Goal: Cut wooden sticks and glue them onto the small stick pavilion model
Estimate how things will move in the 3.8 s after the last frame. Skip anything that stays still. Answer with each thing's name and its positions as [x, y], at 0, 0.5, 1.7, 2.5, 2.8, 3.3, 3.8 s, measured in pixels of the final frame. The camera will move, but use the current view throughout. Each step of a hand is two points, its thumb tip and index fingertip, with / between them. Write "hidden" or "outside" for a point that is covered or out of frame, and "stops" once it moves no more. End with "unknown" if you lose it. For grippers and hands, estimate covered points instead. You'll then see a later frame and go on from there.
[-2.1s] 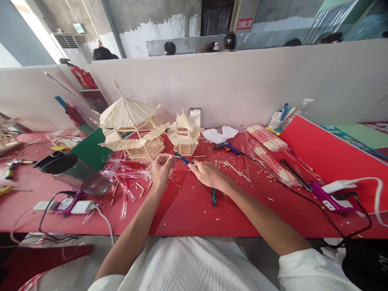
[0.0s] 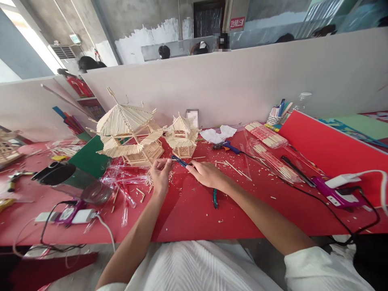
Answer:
blue-handled cutting pliers: [182, 162] [182, 162] [181, 163] [178, 164] [176, 166] [194, 162] [227, 155]
short wooden stick: [166, 160] [166, 160] [165, 160] [164, 161] [162, 162] [165, 160] [174, 164]
left hand: [171, 160]/[167, 162] [171, 160]/[167, 163] [171, 160]/[166, 162] [169, 161]/[165, 163] [167, 160]/[162, 162] [167, 159]/[166, 159] [175, 166]/[175, 164]
right hand: [187, 166]/[191, 171] [187, 166]/[191, 171] [186, 167]/[191, 172] [183, 168]/[187, 173] [181, 166]/[185, 176] [197, 165]/[205, 169] [226, 159]/[235, 153]

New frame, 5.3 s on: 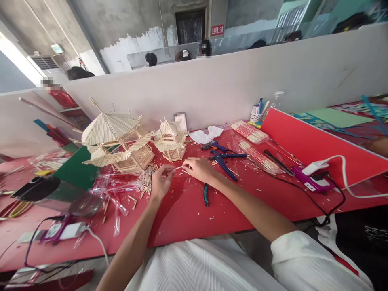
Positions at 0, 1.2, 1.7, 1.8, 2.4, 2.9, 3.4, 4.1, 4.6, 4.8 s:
short wooden stick: [176, 168] [178, 174] [178, 173] [178, 173] [170, 173] [175, 173] [176, 175] [172, 160] hidden hidden
left hand: [175, 169]/[175, 169] [179, 176]/[179, 178] [179, 175]/[179, 178] [179, 175]/[179, 178] [168, 175]/[170, 176] [175, 176]/[175, 178] [175, 178]/[175, 181] [171, 163]/[174, 161] unknown
right hand: [183, 167]/[183, 168] [186, 171]/[186, 173] [186, 172]/[185, 173] [185, 172]/[184, 172] [188, 169]/[189, 172] [180, 170]/[180, 172] [184, 169]/[183, 172] [179, 172]/[174, 159] [178, 167]/[173, 153] [179, 166]/[174, 155]

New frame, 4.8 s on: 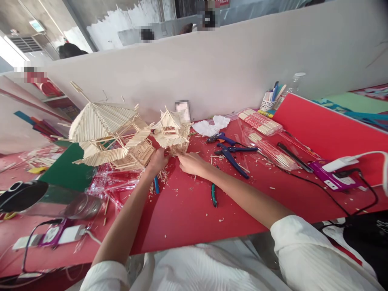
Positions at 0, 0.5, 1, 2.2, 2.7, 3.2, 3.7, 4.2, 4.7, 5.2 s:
left hand: [169, 156]/[171, 150] [173, 153]/[172, 151] [173, 152]/[169, 152] [172, 152]/[171, 152] [173, 152]/[172, 150] [171, 155]/[171, 151] [167, 160]/[168, 158] [170, 156]/[173, 153] [169, 156]/[173, 155] [170, 158]/[173, 158]
right hand: [182, 162]/[176, 149] [182, 161]/[175, 149] [183, 161]/[175, 150] [183, 161]/[174, 150] [183, 161]/[176, 150] [184, 162]/[175, 149] [183, 163]/[174, 150] [182, 166]/[174, 155] [181, 166]/[175, 155] [224, 139]/[227, 137]

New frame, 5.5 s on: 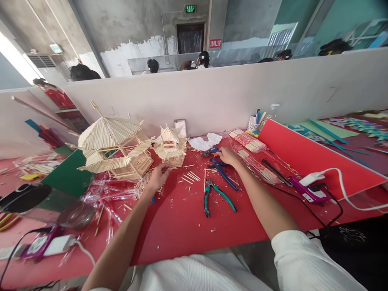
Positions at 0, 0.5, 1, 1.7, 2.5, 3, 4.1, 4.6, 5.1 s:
blue hot glue gun: [212, 151] [217, 142] [247, 118] [204, 151] [198, 164] [198, 163] [195, 164] [198, 162] [193, 166]
short wooden stick: [170, 168] [175, 170] [173, 171] [177, 170] [177, 173] [180, 170] [184, 172] stops
left hand: [172, 168]/[172, 168] [176, 170]/[175, 170] [178, 172]/[175, 168] [180, 173]/[178, 172] [181, 176]/[177, 173] [183, 172]/[180, 170] [186, 172]/[184, 172] [187, 176]/[185, 174] [190, 174]/[186, 178]
right hand: [218, 152]/[219, 152] [221, 149]/[219, 145] [241, 127]/[240, 123] [201, 154]/[202, 162] [194, 168]/[198, 174] [189, 174]/[190, 173] [190, 172]/[191, 171] [192, 169]/[194, 167] [189, 173]/[191, 171]

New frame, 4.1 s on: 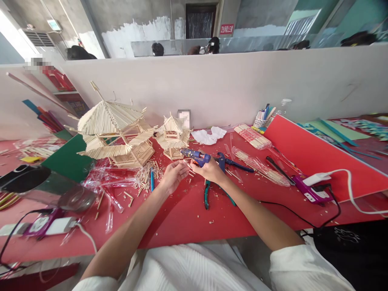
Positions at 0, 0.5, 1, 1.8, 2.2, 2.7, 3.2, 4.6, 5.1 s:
blue hot glue gun: [198, 156] [201, 154] [196, 158] [200, 154] [213, 150] [222, 143] [212, 151] [204, 155] [204, 155]
short wooden stick: [186, 164] [186, 167] [186, 164] hidden hidden hidden [171, 161] [180, 162] [180, 162]
left hand: [188, 163]/[186, 164] [189, 168]/[187, 166] [192, 166]/[188, 170] [168, 168]/[166, 170] [152, 169]/[152, 171] [151, 170]/[151, 168] [176, 163]/[172, 164] [184, 165]/[180, 163] [184, 164]/[179, 162]
right hand: [192, 164]/[193, 163] [194, 161]/[197, 160] [190, 165]/[193, 163] [192, 160]/[194, 161] [208, 157]/[208, 157] [216, 148]/[221, 154] [208, 157]/[209, 162] [200, 160]/[209, 167] [200, 160]/[206, 166]

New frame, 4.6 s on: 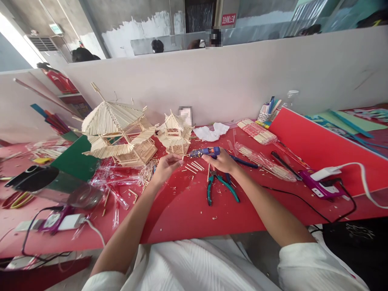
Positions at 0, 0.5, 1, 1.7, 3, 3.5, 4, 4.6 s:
blue hot glue gun: [206, 152] [206, 152] [206, 153] [207, 155] [202, 160] [203, 158] [204, 157] [209, 153]
left hand: [185, 162]/[182, 161] [185, 161]/[181, 160] [185, 162]/[179, 159] [181, 160]/[175, 157] stops
right hand: [202, 157]/[211, 164] [202, 157]/[208, 163] [201, 158]/[208, 164] [204, 162]/[207, 163] [198, 166]/[207, 166] [199, 165]/[208, 165] [199, 163]/[208, 164] [206, 163]/[208, 166]

